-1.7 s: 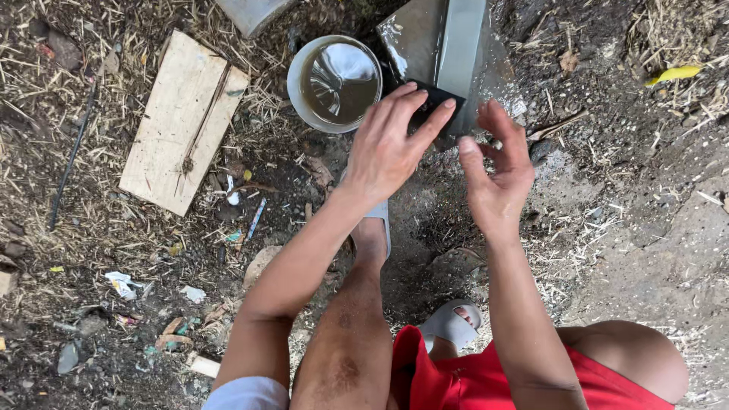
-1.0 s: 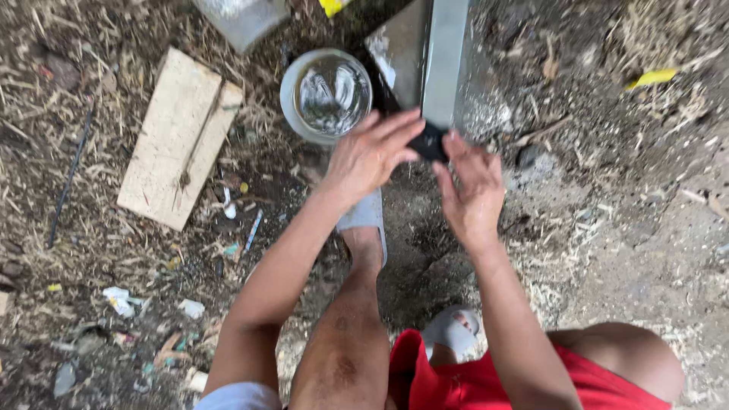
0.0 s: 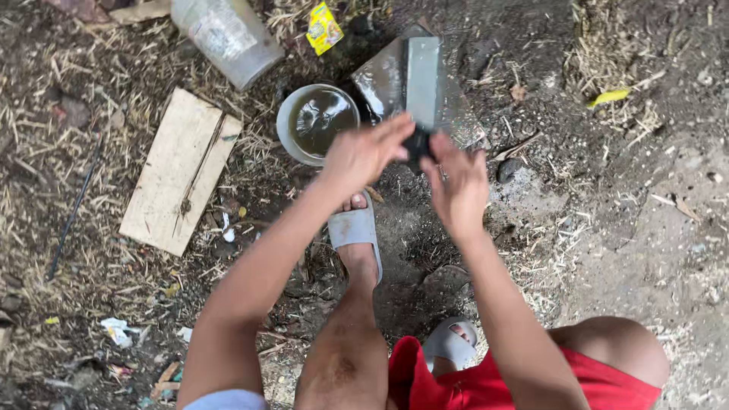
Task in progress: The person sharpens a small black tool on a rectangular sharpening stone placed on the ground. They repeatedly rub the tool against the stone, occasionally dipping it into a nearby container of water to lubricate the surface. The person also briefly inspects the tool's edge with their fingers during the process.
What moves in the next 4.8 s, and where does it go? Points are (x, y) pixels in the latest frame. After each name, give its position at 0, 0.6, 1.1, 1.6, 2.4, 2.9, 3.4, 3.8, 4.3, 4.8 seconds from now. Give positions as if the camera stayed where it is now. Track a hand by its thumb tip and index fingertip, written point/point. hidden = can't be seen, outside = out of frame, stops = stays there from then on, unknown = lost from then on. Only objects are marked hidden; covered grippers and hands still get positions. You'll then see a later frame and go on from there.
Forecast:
small black blade tool: (416, 146) (416, 133) (413, 99) (415, 67) (418, 131) (415, 105) (416, 81) (417, 116) (423, 61) (422, 34)
left hand: (405, 157)/(408, 131) (383, 130)/(411, 118) (392, 106)/(406, 85) (396, 77)/(401, 51) (383, 131)/(412, 121) (402, 107)/(410, 82) (402, 89)/(404, 65) (400, 121)/(407, 103) (405, 73)/(402, 42) (415, 45)/(412, 21)
right hand: (424, 161)/(434, 142) (419, 151)/(435, 130) (413, 121)/(429, 98) (417, 91)/(435, 68) (414, 144)/(429, 120) (420, 128)/(431, 108) (423, 100)/(431, 80) (422, 138)/(429, 122) (430, 82)/(436, 62) (432, 59)/(442, 36)

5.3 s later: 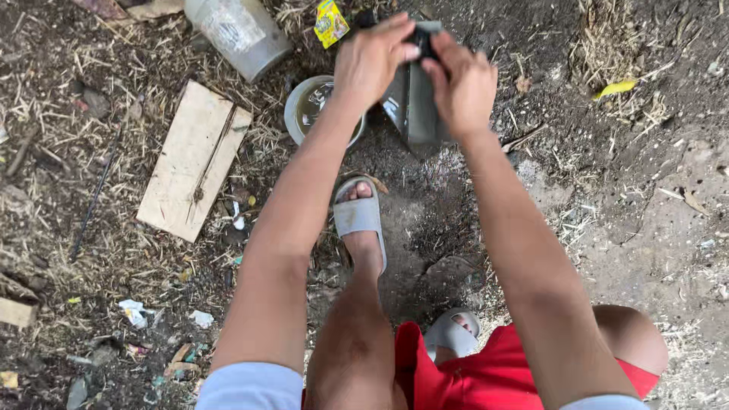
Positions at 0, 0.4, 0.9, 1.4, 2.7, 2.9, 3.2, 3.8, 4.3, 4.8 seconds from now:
small black blade tool: (418, 43) (416, 93) (427, 57) (430, 132) (417, 149) (429, 83) (421, 168) (415, 74) (445, 7) (428, 78)
left hand: (415, 63)/(411, 36) (407, 96)/(402, 78) (425, 68)/(416, 42) (409, 132)/(420, 113) (400, 165)/(411, 141) (416, 98)/(423, 70) (389, 159)/(415, 142) (406, 90)/(410, 63) (434, 30)/outside (417, 96)/(419, 65)
right hand: (430, 79)/(437, 61) (425, 111)/(429, 92) (429, 87)/(439, 66) (436, 147)/(445, 126) (420, 166)/(431, 146) (434, 97)/(446, 79) (427, 175)/(435, 158) (424, 90)/(435, 70) (453, 33)/(469, 4) (433, 96)/(446, 76)

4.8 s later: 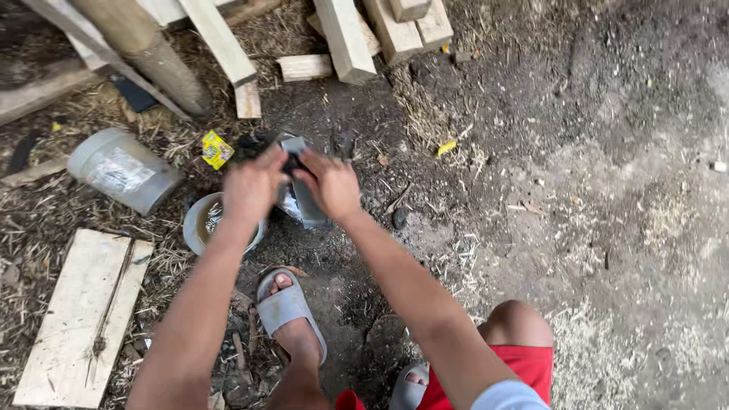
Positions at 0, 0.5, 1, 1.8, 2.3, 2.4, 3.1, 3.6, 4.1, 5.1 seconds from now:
small black blade tool: (290, 164) (294, 193) (298, 188) (279, 163) (283, 180) (304, 220) (263, 115) (271, 141) (294, 198) (310, 201)
left hand: (288, 179)/(281, 157) (286, 203)/(284, 184) (283, 198)/(292, 174) (270, 169)/(268, 153) (271, 189)/(271, 169) (290, 229)/(292, 207) (254, 131)/(255, 107) (265, 152)/(265, 129) (286, 207)/(286, 191) (298, 205)/(296, 185)
right hand: (297, 175)/(302, 159) (298, 202)/(304, 184) (311, 202)/(310, 181) (293, 175)/(291, 153) (296, 195)/(293, 175) (314, 233)/(309, 212) (278, 131)/(276, 111) (279, 151)/(277, 130) (302, 207)/(298, 188) (304, 199)/(306, 185)

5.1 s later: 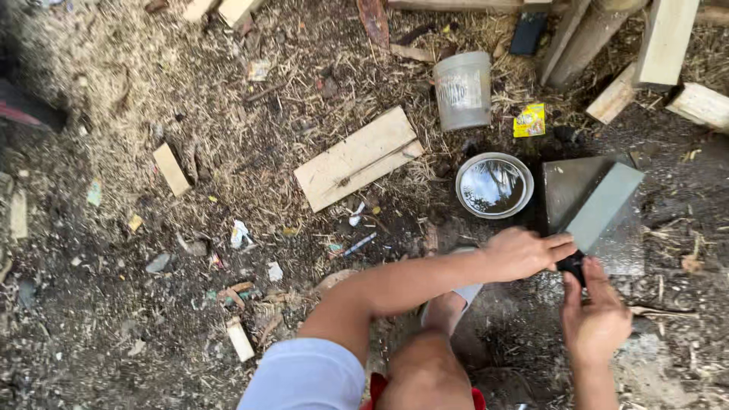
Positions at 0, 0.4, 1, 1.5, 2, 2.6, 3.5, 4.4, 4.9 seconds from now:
small black blade tool: (571, 263) (566, 253) (573, 263) (589, 241) (637, 191) (578, 254) (581, 256) (577, 248) (544, 280)
left hand: (551, 251)/(571, 236) (547, 256)/(565, 239) (548, 256)/(577, 252) (567, 235)/(591, 224) (599, 201)/(628, 188) (546, 241)/(561, 242) (554, 249)/(571, 239) (554, 243)/(579, 231) (524, 277)/(539, 260)
right hand: (574, 260)/(591, 252) (564, 261)/(584, 255) (571, 272)/(590, 263) (590, 253)/(615, 249) (631, 206)/(664, 198) (578, 272)/(602, 263) (579, 275)/(599, 268) (573, 260)/(596, 252) (543, 293)/(566, 284)

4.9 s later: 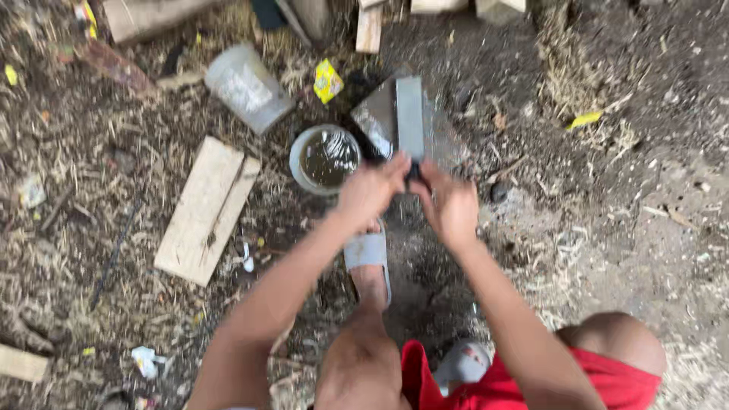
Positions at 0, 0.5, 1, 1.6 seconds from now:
small black blade tool: (412, 172) (352, 93) (344, 129) (432, 123)
left hand: (400, 179)/(402, 156) (346, 120)/(334, 105) (346, 151)/(347, 149) (429, 140)/(423, 117)
right hand: (414, 185)/(424, 165) (498, 128)/(500, 116) (464, 177)/(457, 174) (433, 146)/(436, 131)

